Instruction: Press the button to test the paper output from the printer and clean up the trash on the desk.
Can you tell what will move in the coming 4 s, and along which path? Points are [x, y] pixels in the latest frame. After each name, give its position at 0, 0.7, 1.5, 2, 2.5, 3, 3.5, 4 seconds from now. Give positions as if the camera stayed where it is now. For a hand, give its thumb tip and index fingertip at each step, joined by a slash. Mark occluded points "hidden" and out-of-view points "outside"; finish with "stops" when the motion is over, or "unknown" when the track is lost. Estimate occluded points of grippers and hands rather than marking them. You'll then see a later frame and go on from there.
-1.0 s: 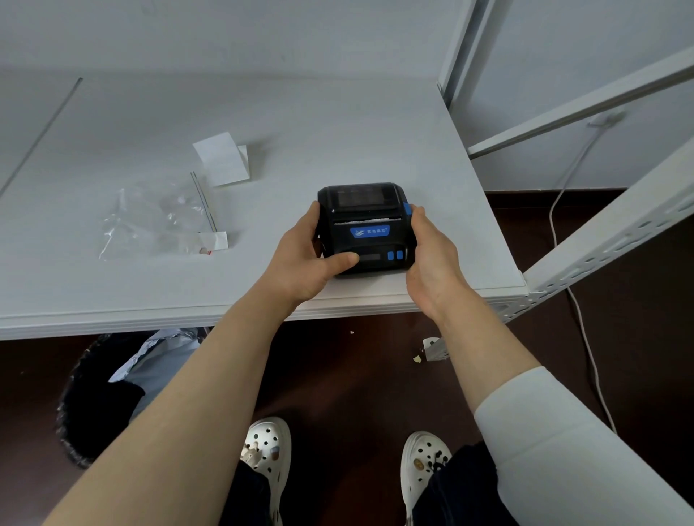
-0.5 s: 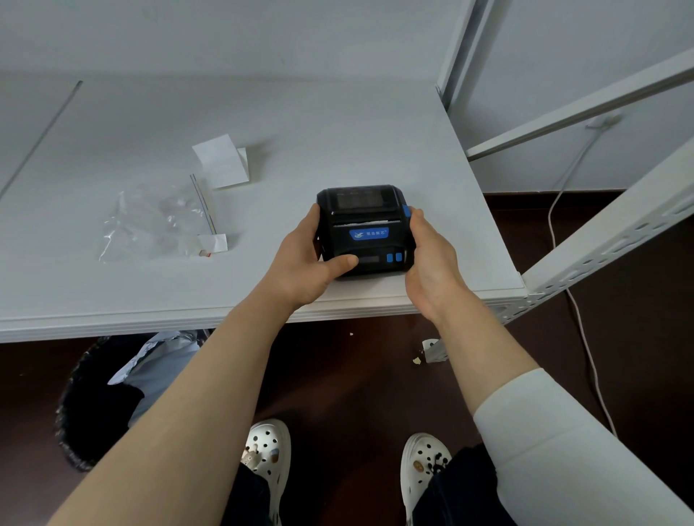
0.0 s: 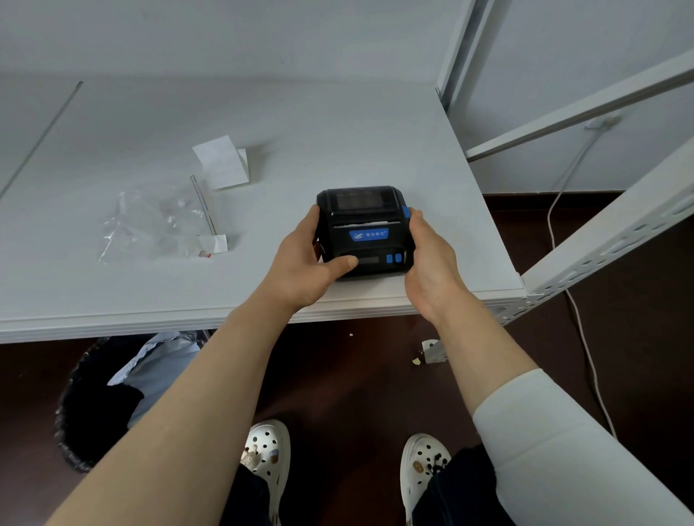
left hand: [352, 262]/[342, 213] [352, 261]/[310, 204] [361, 276]/[340, 211] [359, 276]/[339, 215] [359, 277]/[338, 211] [359, 278]/[339, 221] stops
right hand: [410, 212]/[385, 209] [410, 212]/[385, 209] [399, 252]/[379, 216] [392, 258]/[383, 211] [391, 258]/[387, 212] [408, 259]/[380, 211] [408, 264]/[381, 211] [408, 265]/[381, 213]

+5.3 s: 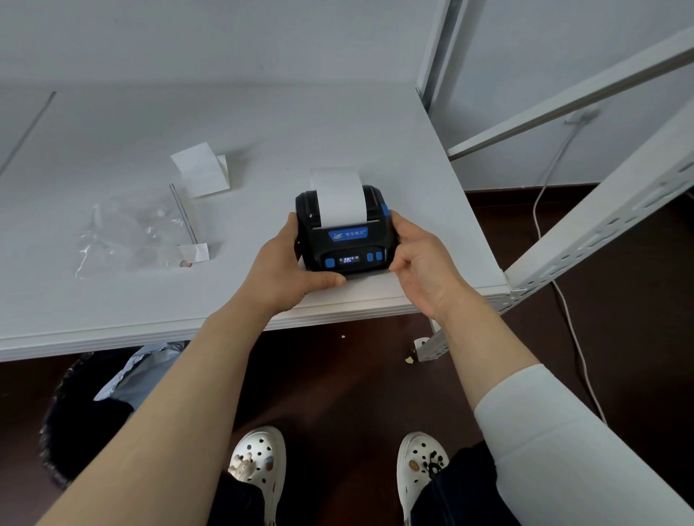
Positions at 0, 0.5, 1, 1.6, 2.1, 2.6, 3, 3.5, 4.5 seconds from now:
clear plastic bag: [139, 233] [139, 233] [139, 233] [139, 233] [139, 233] [139, 233] [139, 233] [139, 233] [52, 279]
folded white paper scrap: [201, 170] [201, 170] [201, 170] [201, 170] [201, 170] [201, 170] [201, 170] [201, 170] [159, 222]
white printer paper strip: [339, 198] [339, 198] [339, 198] [339, 198] [331, 146] [341, 196] stops
left hand: [343, 282]/[324, 224] [342, 281]/[324, 223] [343, 283]/[323, 225] [313, 219]/[285, 177] [316, 123]/[296, 67] [255, 154]/[240, 116] [82, 193]/[77, 141] [104, 213]/[42, 208] [42, 305]/[14, 283]
right hand: [390, 271]/[366, 214] [391, 272]/[367, 215] [392, 272]/[369, 214] [386, 208]/[383, 176] [343, 113]/[351, 76] [344, 130]/[321, 102] [202, 198]/[199, 178] [205, 181]/[192, 170] [180, 244]/[161, 217]

